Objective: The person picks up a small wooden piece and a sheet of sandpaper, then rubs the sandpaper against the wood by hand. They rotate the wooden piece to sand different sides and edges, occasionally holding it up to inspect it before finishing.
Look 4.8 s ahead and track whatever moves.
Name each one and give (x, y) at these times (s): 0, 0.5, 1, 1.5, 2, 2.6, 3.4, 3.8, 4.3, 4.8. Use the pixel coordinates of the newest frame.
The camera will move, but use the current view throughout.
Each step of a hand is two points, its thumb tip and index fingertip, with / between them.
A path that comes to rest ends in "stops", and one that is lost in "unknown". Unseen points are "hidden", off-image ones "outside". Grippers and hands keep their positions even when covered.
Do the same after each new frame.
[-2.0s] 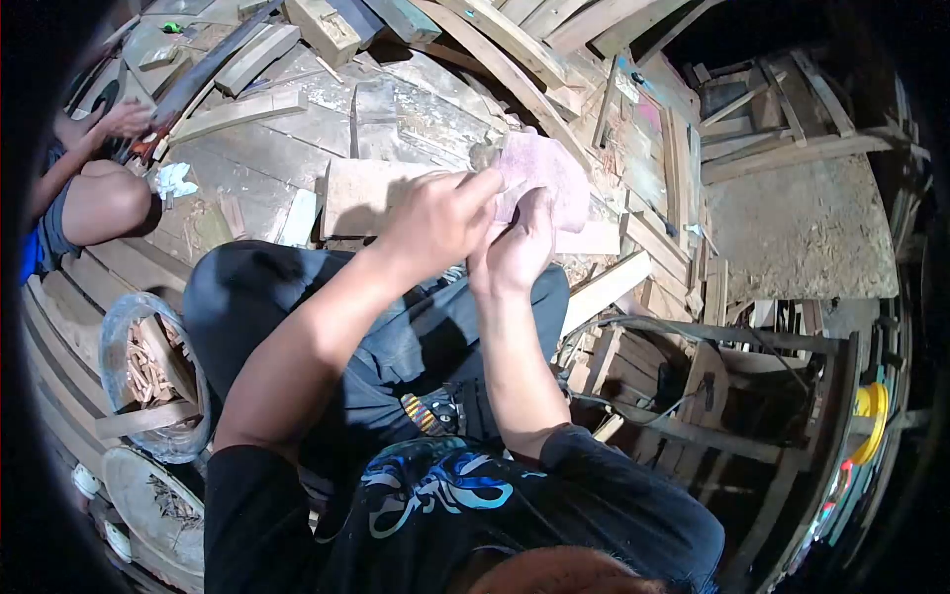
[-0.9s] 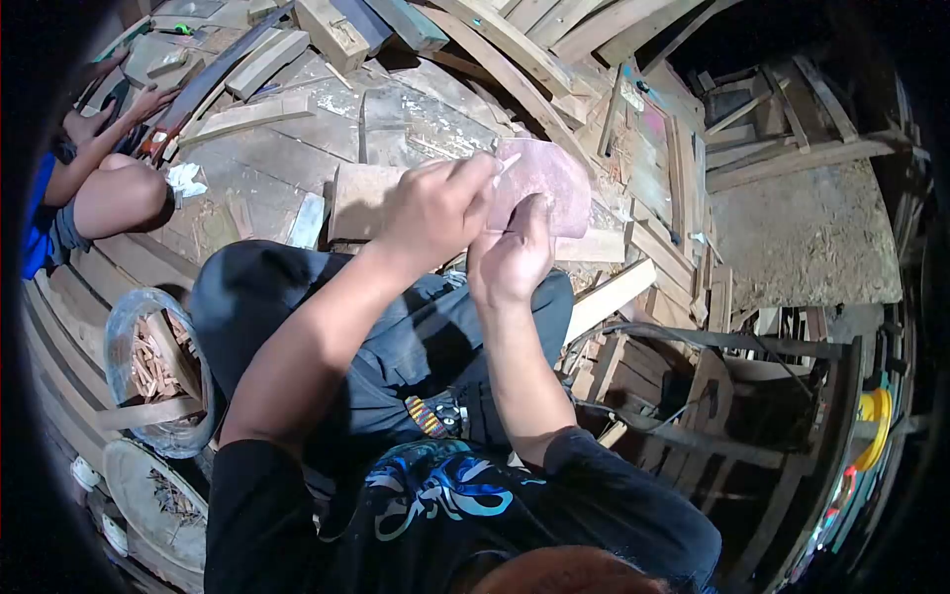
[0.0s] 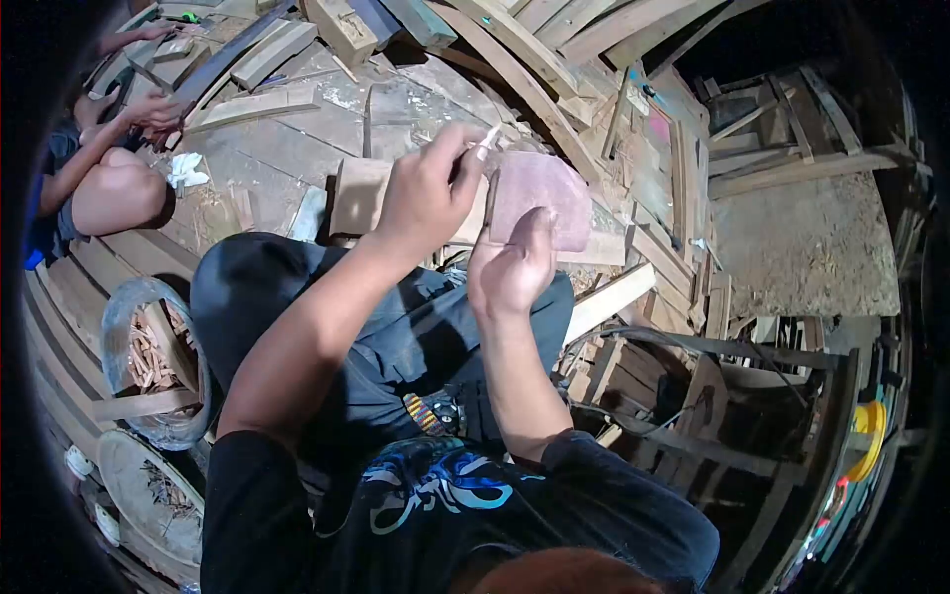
pink sandpaper sheet: (540, 195) (572, 192) (572, 193) (577, 196) (580, 196) (581, 198) (590, 189) (594, 191) (592, 192) (580, 192)
small wooden peg: (487, 141) (533, 192) (528, 181) (536, 188) (532, 194) (534, 197) (538, 201) (541, 214) stops
left hand: (482, 161)/(482, 142) (503, 207)/(516, 190) (498, 200)/(517, 178) (504, 211)/(524, 189) (503, 214)/(518, 200) (505, 223)/(520, 204) (509, 221)/(523, 207) (515, 239)/(528, 225) stops
right hand: (554, 206)/(541, 170) (575, 209)/(563, 172) (581, 206)/(568, 168) (585, 211)/(568, 175) (588, 209)/(571, 174) (583, 208)/(573, 177) (599, 202)/(583, 163) (605, 205)/(580, 168) (594, 204)/(579, 169) (590, 203)/(573, 171)

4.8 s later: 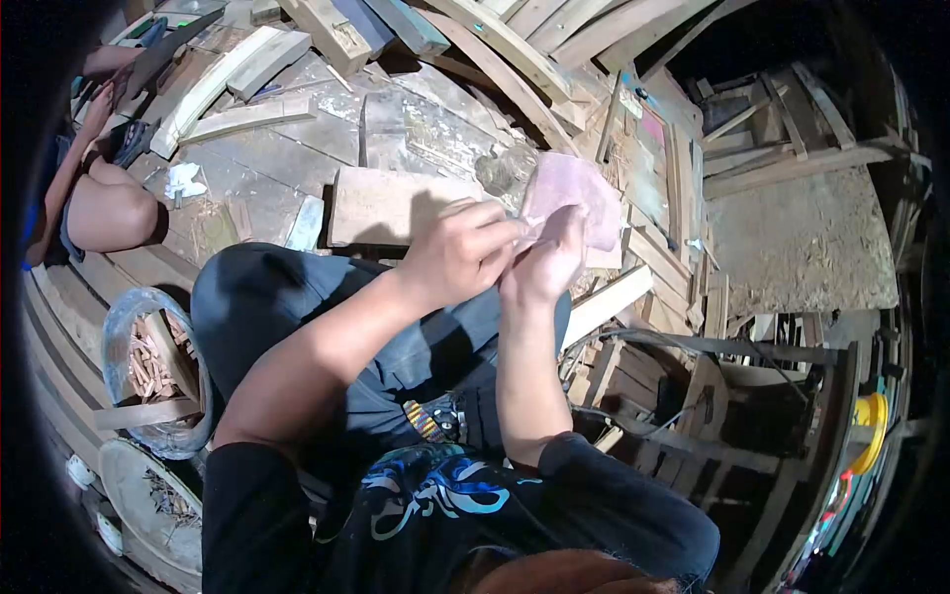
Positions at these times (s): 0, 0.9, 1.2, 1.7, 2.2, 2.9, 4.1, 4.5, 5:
pink sandpaper sheet: (573, 196) (580, 195) (581, 194) (566, 194) (563, 196) (563, 197) (546, 202) (545, 203) (570, 207)
small wooden peg: (531, 223) (533, 235) (529, 233) (525, 219) (528, 215) (528, 212) (515, 196) (512, 202) (515, 194)
left hand: (507, 243)/(517, 229) (511, 251)/(517, 239) (510, 250)/(519, 237) (505, 238)/(514, 227) (504, 239)/(512, 226) (505, 240)/(515, 227) (494, 221)/(507, 208) (494, 224)/(504, 209) (493, 204)/(502, 187)
right hand: (583, 207)/(566, 176) (586, 202)/(568, 171) (584, 200)/(567, 169) (578, 208)/(561, 173) (572, 208)/(555, 175) (573, 210)/(555, 178) (553, 213)/(540, 186) (553, 214)/(539, 185) (579, 214)/(571, 187)

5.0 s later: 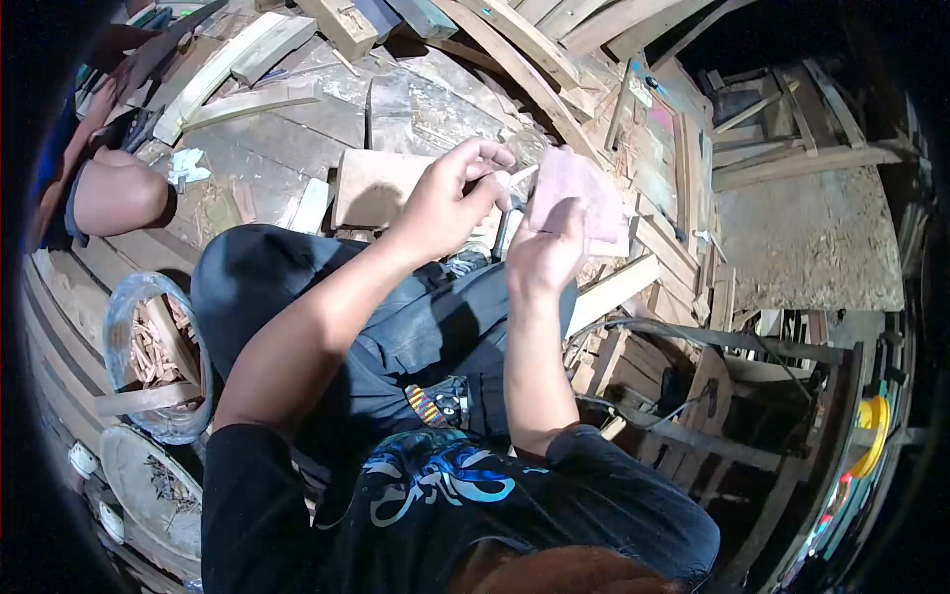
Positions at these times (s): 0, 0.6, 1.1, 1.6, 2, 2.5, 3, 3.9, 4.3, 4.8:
pink sandpaper sheet: (577, 190) (570, 185) (569, 183) (584, 187) (557, 183) (572, 197) (560, 202) (553, 196) (573, 196) (564, 200)
small wooden peg: (521, 175) (527, 185) (523, 188) (514, 194) (516, 183) (534, 204) (522, 195) (512, 178) (526, 179) (526, 174)
left hand: (499, 184)/(508, 168) (505, 196)/(503, 188) (498, 198)/(498, 188) (496, 199)/(496, 192) (501, 193)/(511, 171) (514, 218)/(531, 195) (505, 189)/(509, 172) (502, 180)/(510, 165) (512, 193)/(528, 169) (503, 188)/(525, 167)
right hand: (586, 197)/(579, 169) (573, 192)/(567, 163) (577, 192)/(563, 162) (588, 195)/(579, 168) (560, 192)/(550, 167) (558, 199)/(561, 186) (542, 209)/(556, 188) (539, 203)/(547, 180) (558, 203)/(563, 178) (543, 208)/(556, 181)

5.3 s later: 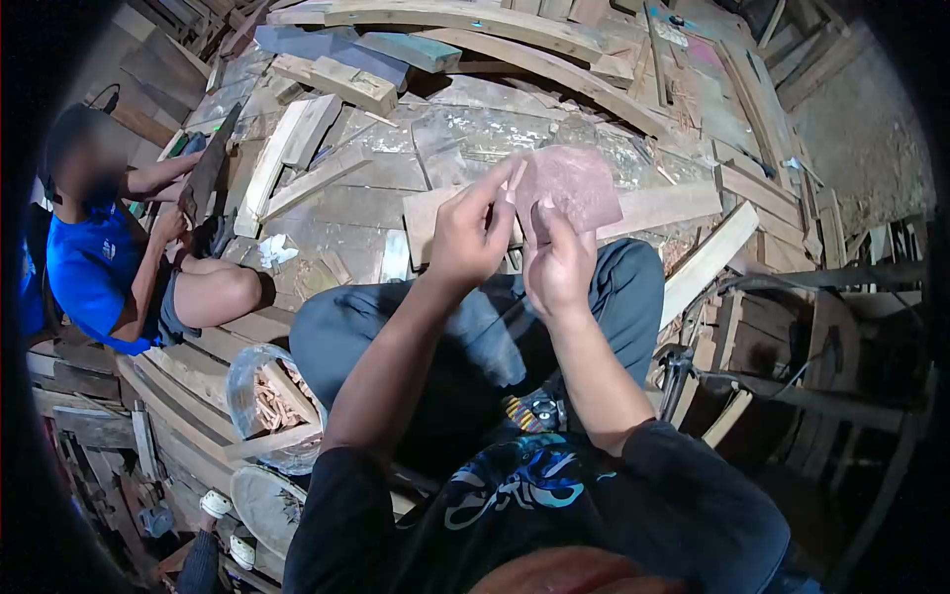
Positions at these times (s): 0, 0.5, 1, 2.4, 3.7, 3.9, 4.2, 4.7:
pink sandpaper sheet: (567, 187) (573, 190) (572, 185) (574, 186) (582, 186) (576, 190) (583, 200) (591, 199)
small wooden peg: (517, 177) (520, 186) (521, 187) (526, 191) (534, 200) (533, 203) (540, 209) (553, 224)
left hand: (506, 201)/(512, 158) (512, 199)/(524, 168) (513, 201)/(526, 166) (520, 210)/(533, 177) (524, 210)/(534, 177) (524, 216)/(533, 184) (535, 221)/(549, 193) (539, 238)/(553, 203)
right hand: (546, 205)/(559, 171) (548, 211)/(561, 173) (559, 201)/(566, 170) (565, 200)/(568, 168) (575, 201)/(574, 174) (571, 206)/(570, 176) (573, 212)/(574, 189) (584, 214)/(581, 196)

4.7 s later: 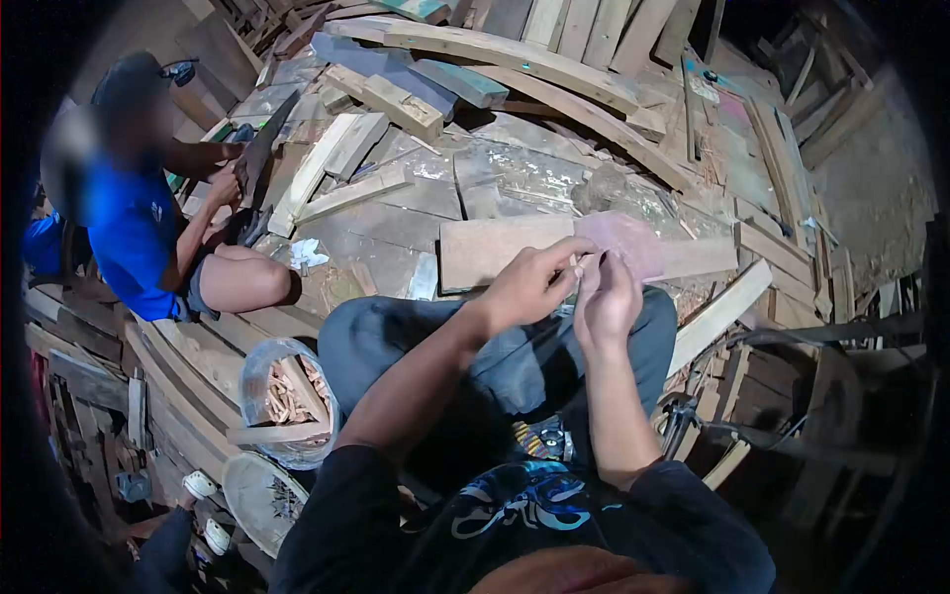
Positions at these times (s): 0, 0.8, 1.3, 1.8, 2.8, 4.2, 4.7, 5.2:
pink sandpaper sheet: (619, 244) (605, 226) (598, 234) (599, 234) (660, 218) (609, 217) (612, 220) (601, 221)
small wooden peg: (583, 263) (574, 245) (559, 248) (558, 244) (578, 244) (572, 236) stops
left hand: (570, 273)/(586, 244) (559, 252)/(576, 228) (556, 253)/(575, 233) (557, 248)/(570, 227) (567, 259)/(576, 228) (562, 244)/(561, 261) (558, 244)/(551, 255) (558, 245)/(552, 266)
right hand: (611, 256)/(610, 240) (601, 239)/(597, 223) (591, 246)/(590, 229) (592, 243)/(590, 229) (647, 226)/(650, 209) (597, 221)/(605, 206) (613, 225)/(608, 208) (607, 226)/(600, 209)

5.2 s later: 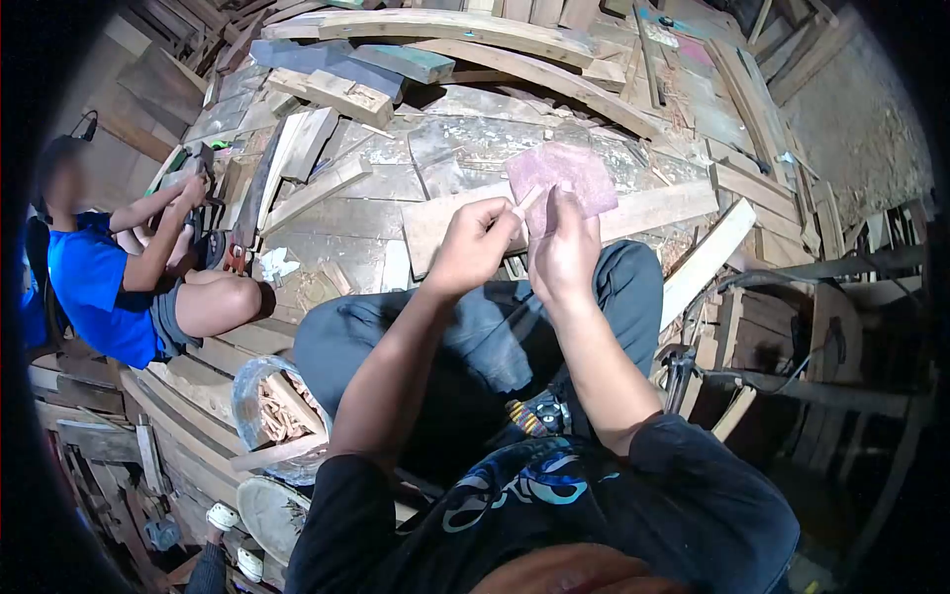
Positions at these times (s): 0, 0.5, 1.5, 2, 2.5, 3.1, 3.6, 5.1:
pink sandpaper sheet: (561, 180) (563, 185) (557, 191) (556, 189) (554, 186) (561, 184) (550, 188) (587, 193)
left hand: (519, 212)/(516, 236) (527, 213)/(518, 240) (527, 218)/(518, 245) (523, 223)/(519, 241) (520, 220)/(513, 241) (523, 217)/(512, 243) (522, 216)/(511, 245) (533, 227)/(525, 249)
right hand: (569, 185)/(558, 167) (575, 188)/(566, 173) (565, 197)/(559, 177) (570, 193)/(563, 175) (565, 190)/(557, 175) (572, 188)/(563, 169) (568, 188)/(559, 167) (590, 195)/(581, 183)

